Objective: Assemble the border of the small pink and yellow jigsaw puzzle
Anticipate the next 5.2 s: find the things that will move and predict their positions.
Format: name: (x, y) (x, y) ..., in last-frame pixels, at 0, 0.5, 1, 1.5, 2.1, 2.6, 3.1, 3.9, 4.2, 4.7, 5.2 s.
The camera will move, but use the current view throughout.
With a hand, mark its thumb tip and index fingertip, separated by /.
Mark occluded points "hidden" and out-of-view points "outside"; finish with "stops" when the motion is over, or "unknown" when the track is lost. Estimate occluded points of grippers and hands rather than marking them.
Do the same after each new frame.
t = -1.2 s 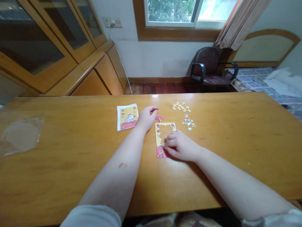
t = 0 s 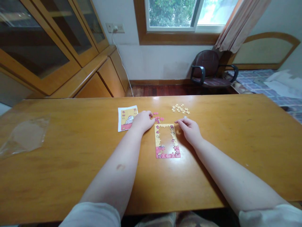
pink and white puzzle piece: (158, 120) (158, 120) (158, 121) (159, 121) (159, 121) (159, 121) (161, 120) (167, 128) (166, 133) (169, 145) (165, 147)
left hand: (155, 119)/(153, 118) (157, 120)/(158, 120) (158, 121)/(159, 120) (158, 121)/(158, 120) (157, 121)/(157, 121) (158, 122)/(157, 121) (162, 121)/(160, 120) (167, 131)/(167, 125) (165, 118)/(165, 118) (169, 135)/(169, 133) (164, 151)/(163, 147)
right hand: (178, 122)/(175, 124) (178, 122)/(175, 124) (178, 122)/(175, 124) (178, 122)/(174, 124) (178, 121)/(175, 123) (178, 121)/(175, 124) (173, 125)/(172, 125) (170, 130)/(167, 129) (170, 134)/(169, 133) (172, 147)/(171, 146) (173, 149)/(170, 148)

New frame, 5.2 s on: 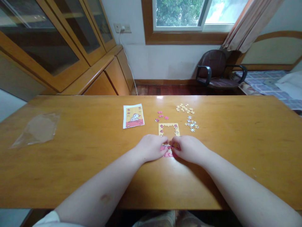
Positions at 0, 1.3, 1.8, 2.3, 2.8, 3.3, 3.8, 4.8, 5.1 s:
pink and white puzzle piece: (157, 120) (157, 120) (157, 120) (157, 120) (157, 120) (151, 124) (151, 125) (169, 138) (170, 139)
left hand: (167, 149)/(166, 145) (164, 147)/(167, 149) (164, 147)/(168, 150) (164, 142)/(168, 142) (156, 128)/(156, 120) (150, 127)/(149, 126) (150, 126)/(150, 126) (167, 138)/(167, 132) (169, 140)/(169, 134)
right hand: (176, 148)/(173, 146) (176, 146)/(173, 148) (177, 146)/(181, 152) (176, 145)/(179, 151) (174, 134)/(178, 142) (175, 132)/(177, 139) (175, 133)/(176, 140) (169, 141)/(168, 138) (172, 143)/(170, 140)

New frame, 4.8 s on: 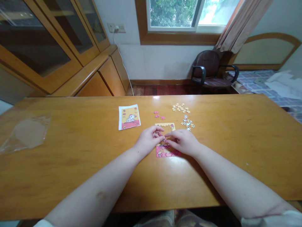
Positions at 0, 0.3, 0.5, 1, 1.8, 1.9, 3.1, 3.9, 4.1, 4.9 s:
pink and white puzzle piece: (165, 138) (166, 139) (170, 142) (171, 146) (171, 146) (171, 146) (172, 146) (171, 146) (171, 146) hidden
left hand: (164, 138)/(163, 132) (166, 140)/(166, 135) (167, 142)/(168, 141) (168, 148)/(168, 149) (168, 150)/(170, 151) (168, 150)/(170, 151) (169, 152)/(171, 152) (168, 149)/(169, 150) (167, 149)/(169, 149) (164, 145)/(159, 127)
right hand: (166, 141)/(165, 138) (168, 143)/(167, 141) (174, 143)/(173, 142) (176, 147)/(174, 145) (176, 146)/(174, 145) (176, 146)/(174, 145) (176, 146)/(174, 145) (176, 146)/(174, 146) (176, 144)/(174, 143) (165, 147)/(169, 128)

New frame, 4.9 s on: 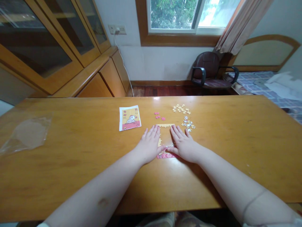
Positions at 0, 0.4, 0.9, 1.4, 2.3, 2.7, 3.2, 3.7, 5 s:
partly assembled pink and yellow puzzle: (166, 141) (166, 136) (164, 134) stops
pink puzzle piece: (157, 113) (157, 113) (157, 113) (157, 113) (155, 113) (153, 116) (159, 138) (162, 140) (171, 127)
left hand: (165, 146)/(160, 128) (164, 142)/(159, 125) (163, 139)/(159, 123) (150, 122)/(150, 123) (155, 115)/(154, 113) (153, 118)/(151, 118) (159, 140)/(158, 140) (161, 140)/(158, 140) (159, 144)/(158, 126)
right hand: (165, 148)/(170, 129) (164, 143)/(167, 125) (164, 138)/(166, 123) (173, 127)/(172, 119) (173, 125)/(170, 122) (173, 125)/(170, 123) (166, 137)/(162, 132) (164, 142)/(162, 141) (173, 128)/(171, 127)

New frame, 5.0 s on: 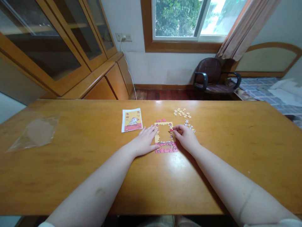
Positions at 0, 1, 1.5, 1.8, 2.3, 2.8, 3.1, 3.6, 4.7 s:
pink puzzle piece: (172, 130) (164, 138) (161, 144) (163, 147) stops
left hand: (159, 147)/(159, 129) (161, 138)/(160, 141) (158, 137)/(158, 140) (157, 140)/(157, 143) (158, 142)/(157, 144) (157, 143)/(156, 144) (156, 143)/(156, 144) (156, 143)/(156, 144) (159, 147)/(159, 150)
right hand: (174, 131)/(172, 131) (168, 138)/(166, 139) (166, 144)/(165, 145) (165, 148)/(164, 149) stops

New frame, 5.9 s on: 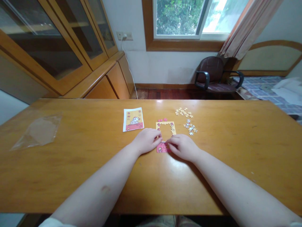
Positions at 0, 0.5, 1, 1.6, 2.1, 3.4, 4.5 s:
pink puzzle piece: (160, 120) (160, 120) (160, 120) (160, 120) (164, 132) (169, 139) (167, 139)
left hand: (161, 139)/(159, 141) (156, 120)/(156, 120) (158, 121)/(158, 121) (158, 122)/(158, 121) (163, 133)/(164, 132) (167, 139)/(165, 137) (167, 142)/(168, 138)
right hand: (169, 145)/(167, 145) (172, 139)/(169, 140) (173, 137)/(170, 138) (172, 137)/(169, 138) (173, 136)/(170, 137) (171, 139)/(170, 141) (170, 142)/(169, 138)

